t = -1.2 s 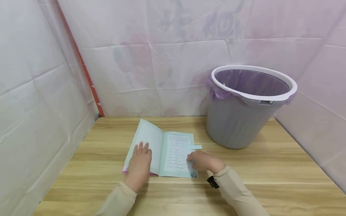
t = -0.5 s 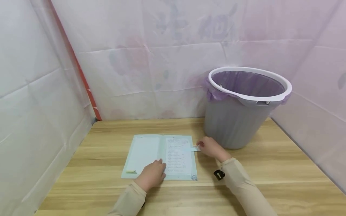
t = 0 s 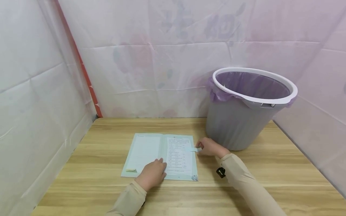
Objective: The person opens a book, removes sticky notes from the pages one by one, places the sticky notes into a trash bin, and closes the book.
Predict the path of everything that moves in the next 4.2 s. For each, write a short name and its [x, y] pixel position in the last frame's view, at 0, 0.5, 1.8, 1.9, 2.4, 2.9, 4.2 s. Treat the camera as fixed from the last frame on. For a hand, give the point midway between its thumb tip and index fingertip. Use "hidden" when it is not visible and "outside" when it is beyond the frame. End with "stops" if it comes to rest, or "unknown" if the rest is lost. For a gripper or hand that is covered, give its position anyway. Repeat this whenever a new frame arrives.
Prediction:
small light blue sticky note: [196, 149] [196, 148] hidden hidden hidden [190, 131] hidden
right hand: [204, 152] [204, 150] [198, 151] [198, 151] [199, 148] [201, 134] unknown

